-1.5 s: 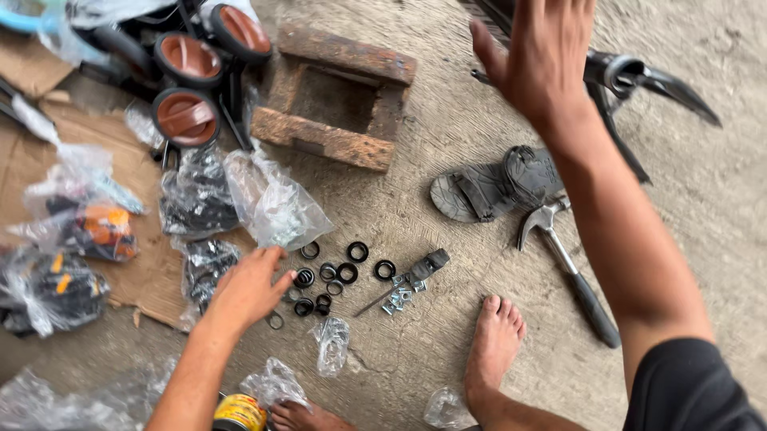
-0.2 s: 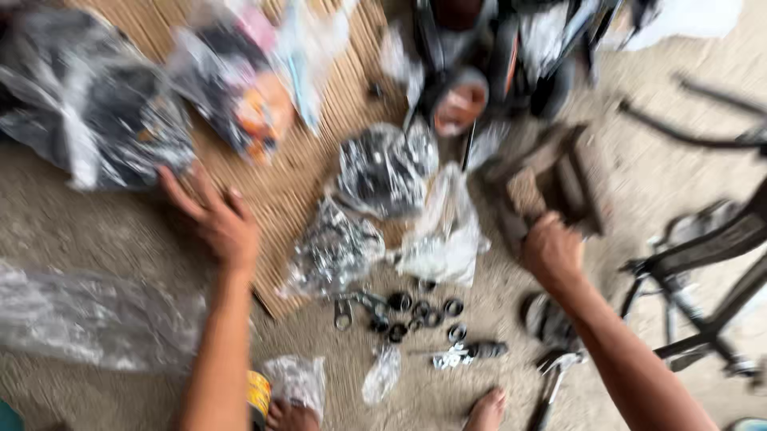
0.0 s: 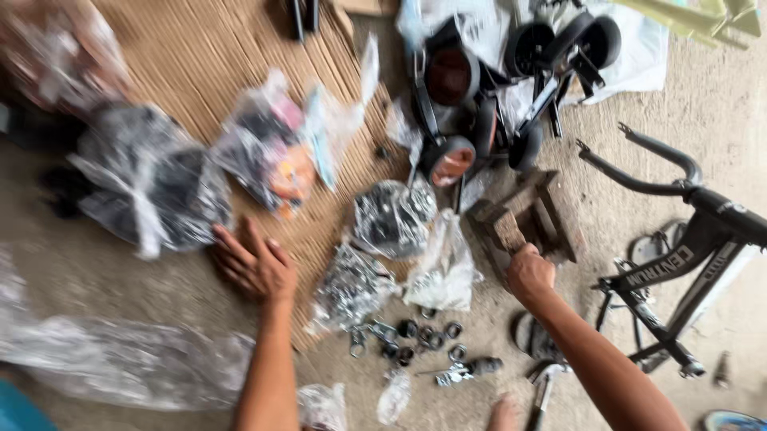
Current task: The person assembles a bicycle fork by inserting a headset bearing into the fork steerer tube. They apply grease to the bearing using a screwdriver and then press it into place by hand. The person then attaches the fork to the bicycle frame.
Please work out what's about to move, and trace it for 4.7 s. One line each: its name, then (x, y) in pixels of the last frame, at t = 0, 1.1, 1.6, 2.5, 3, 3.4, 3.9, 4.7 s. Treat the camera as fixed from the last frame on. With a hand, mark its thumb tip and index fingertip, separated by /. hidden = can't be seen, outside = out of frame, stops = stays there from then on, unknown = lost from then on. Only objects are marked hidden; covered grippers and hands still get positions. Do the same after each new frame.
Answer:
pale yellow bicycle fork: hidden outside outside (260, 226) (256, 225) (288, 273) (314, 383) (415, 418)
pale yellow bicycle frame: hidden hidden outside outside (609, 267) (692, 324) outside outside
left hand: (271, 227)/(240, 199) (275, 261)/(247, 264) (475, 5)/outside (282, 334)/(246, 267) (291, 364)/(251, 302) (333, 388)/(343, 375) outside outside

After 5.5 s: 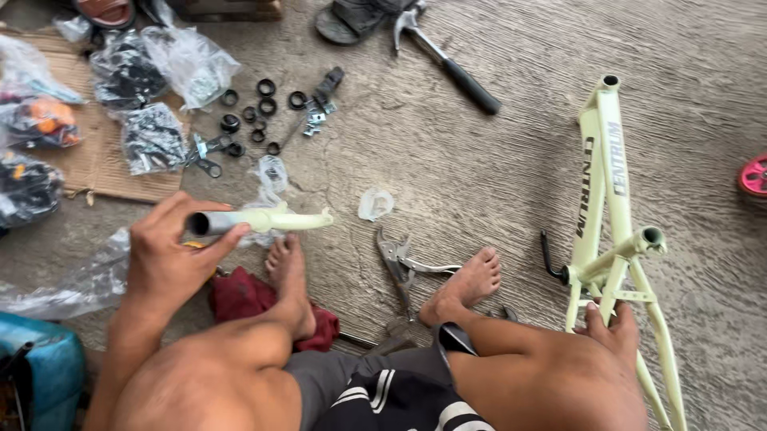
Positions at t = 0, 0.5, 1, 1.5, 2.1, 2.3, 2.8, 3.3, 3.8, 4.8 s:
pale yellow bicycle fork: (264, 220) (289, 190) (360, 197) (364, 219) (359, 220) (353, 218) (362, 220) (360, 224) (353, 217) (345, 188)
pale yellow bicycle frame: (605, 227) (611, 223) (592, 211) stops
empty clear plastic bag: (258, 227) (258, 227) (258, 227) (264, 235) (252, 236) (264, 224) (242, 238) (224, 219) stops
small clear bag of bearings: (271, 176) (271, 176) (271, 176) (271, 176) (263, 192) (261, 197) (267, 190) stops
left hand: (242, 228)/(221, 210) (306, 196)/(274, 197) (374, 206)/(346, 186) (305, 212)/(297, 193) (250, 229)/(258, 220) (266, 230)/(264, 224) (248, 246)/(243, 223) (274, 123)/(268, 109) (251, 119)/(246, 114) (338, 197)/(322, 166)
right hand: (591, 306)/(598, 301) (615, 313)/(650, 296) (386, 242)/(384, 207) (361, 230)/(358, 203) (353, 228)/(355, 203) (349, 227)/(348, 201) (352, 229)/(358, 204) (352, 232)/(359, 205) (342, 227)/(349, 202) (359, 214)/(372, 182)

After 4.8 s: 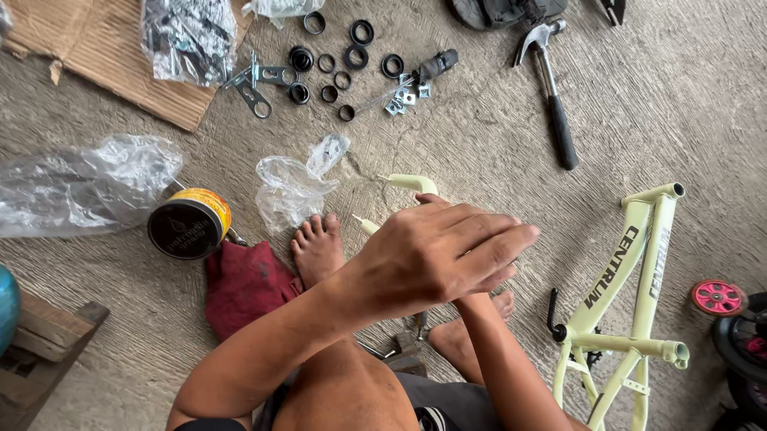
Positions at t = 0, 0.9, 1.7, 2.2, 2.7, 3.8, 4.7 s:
pale yellow bicycle fork: (422, 192) (431, 224) (442, 232) (441, 229) (442, 231) (437, 228) (436, 198)
small clear bag of bearings: (327, 154) (327, 154) (327, 154) (336, 148) (341, 138) (340, 137) (334, 134)
black crown race ring: hidden (427, 225) (446, 234) (444, 231) (447, 233) (442, 229) (441, 226)
silver caged ball bearing ring: hidden hidden hidden hidden hidden (328, 134) (531, 263)
left hand: (516, 261)/(532, 231) (443, 244)/(442, 210) (326, 206)/(320, 190) (330, 165)/(334, 158) (335, 140)/(337, 128) (333, 133)/(329, 129) (519, 260)/(534, 232)
right hand: (431, 228)/(455, 197) (395, 239)/(441, 181) (400, 244)/(452, 185) (397, 243)/(451, 185) (399, 242)/(453, 186) (398, 239)/(452, 183) (485, 214)/(522, 207)

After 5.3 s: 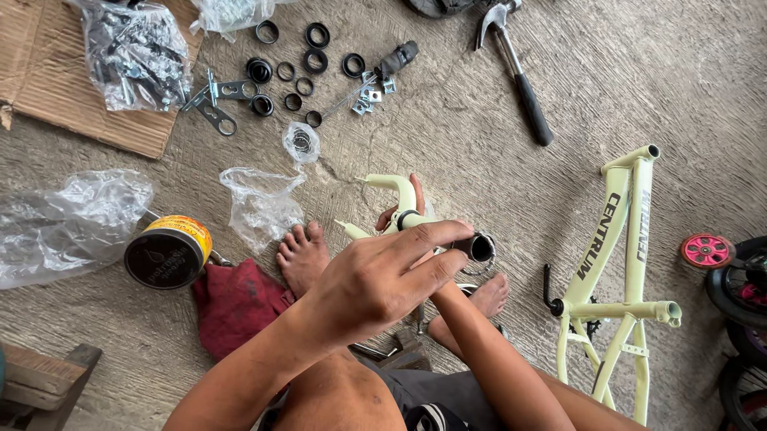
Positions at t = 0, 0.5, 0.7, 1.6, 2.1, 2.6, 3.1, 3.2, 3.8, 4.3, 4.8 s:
pale yellow bicycle fork: (405, 213) (404, 207) (405, 205) (411, 225) (415, 226) (414, 228) (414, 225) (415, 224) stops
silver caged ball bearing ring: (477, 255) (494, 251) (493, 246) (406, 225) (409, 227) (410, 229) (419, 226) (418, 226) (422, 228) stops
left hand: (444, 268)/(456, 251) (499, 280)/(489, 251) (490, 281)/(500, 220) (422, 245)/(419, 209) (428, 248)/(426, 208) (428, 245)/(429, 213) (413, 250)/(400, 186) (392, 233)/(385, 177) (247, 162)/(196, 129) (275, 123)/(250, 90) (270, 129)/(252, 93)
right hand: (462, 230)/(483, 211) (472, 250)/(489, 219) (486, 267)/(499, 228) (371, 243)/(402, 187) (378, 244)/(408, 191) (376, 246)/(414, 186) (378, 244)/(416, 186) (378, 245)/(416, 185) (381, 246)/(406, 201) (382, 249)/(408, 191) (384, 247)/(409, 194)

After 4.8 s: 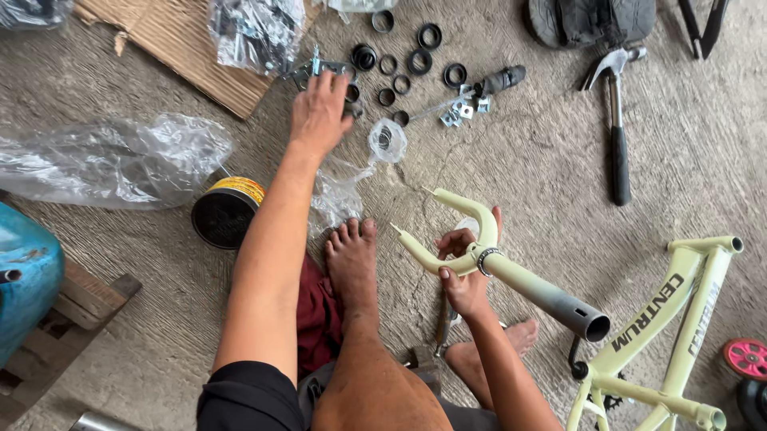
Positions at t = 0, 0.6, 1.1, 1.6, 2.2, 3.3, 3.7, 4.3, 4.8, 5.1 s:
pale yellow bicycle fork: (483, 257) (489, 260) (483, 250) (499, 255) (421, 310) (423, 336) stops
silver caged ball bearing ring: (488, 261) (494, 264) (490, 257) (519, 298) hidden (444, 382) stops
black headset cup: (351, 93) (358, 125) (361, 126) (341, 199) (192, 191) (433, 243) (468, 244) hidden hidden hidden
yellow grease can: (230, 210) (230, 210) (230, 210) (230, 210) (230, 210) (230, 210) (250, 197) (432, 202) (419, 201) (411, 202)
round black can lid: (224, 218) (224, 218) (224, 218) (224, 218) (224, 218) (224, 218) (243, 198) (430, 195) (411, 192) (404, 194)
left hand: (354, 115)/(349, 76) (367, 140)/(352, 110) (370, 135)/(356, 107) (348, 198)/(335, 172) (201, 174)/(186, 151) (398, 273)/(397, 211) (275, 219)/(238, 164) (413, 226)/(452, 167) (416, 221)/(420, 159) (415, 220)/(404, 160)
right hand: (441, 267)/(476, 219) (446, 267)/(468, 221) (440, 253)/(451, 229) (472, 241)/(492, 198) (398, 303)/(421, 248) (440, 221)/(425, 208) (473, 230)/(463, 218) (419, 235)/(450, 171) (402, 228)/(426, 169) (396, 225)/(417, 170)

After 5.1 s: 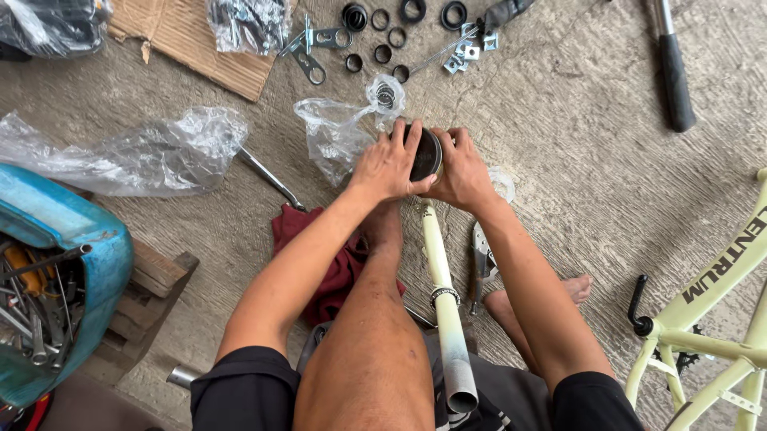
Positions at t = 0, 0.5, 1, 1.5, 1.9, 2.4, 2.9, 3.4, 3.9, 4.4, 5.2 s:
pale yellow bicycle fork: (443, 290) (443, 290) (443, 290) (443, 290) (443, 290) (443, 290) (443, 290) (434, 300) (405, 307) stops
black headset cup: hidden hidden hidden hidden hidden (427, 155) (449, 166) (471, 178) (493, 190) (441, 200) (362, 185)
yellow grease can: (424, 158) (420, 156) (418, 159) (415, 157) (399, 163) (398, 162) (415, 162) (431, 164) stops
round black can lid: (418, 152) (413, 145) (411, 146) (407, 154) (380, 166) (377, 163) (328, 165) (321, 195) stops
left hand: (436, 179)/(416, 117) (441, 142)/(392, 127) (437, 154)/(396, 121) (429, 187)/(404, 111) (386, 122)/(396, 191) (397, 196)/(390, 124) (345, 167)/(319, 129) (461, 281)/(465, 286) (449, 217)/(458, 179) (436, 226)/(446, 183) (358, 190)/(367, 172)
right hand: (416, 185)/(430, 125) (406, 190)/(435, 130) (401, 188)/(439, 132) (402, 192)/(433, 136) (402, 198)/(408, 139) (398, 198)/(409, 139) (406, 189)/(450, 138) (452, 196)/(468, 163) (499, 196)/(490, 172) (451, 199)/(442, 171) (467, 195)/(460, 181)

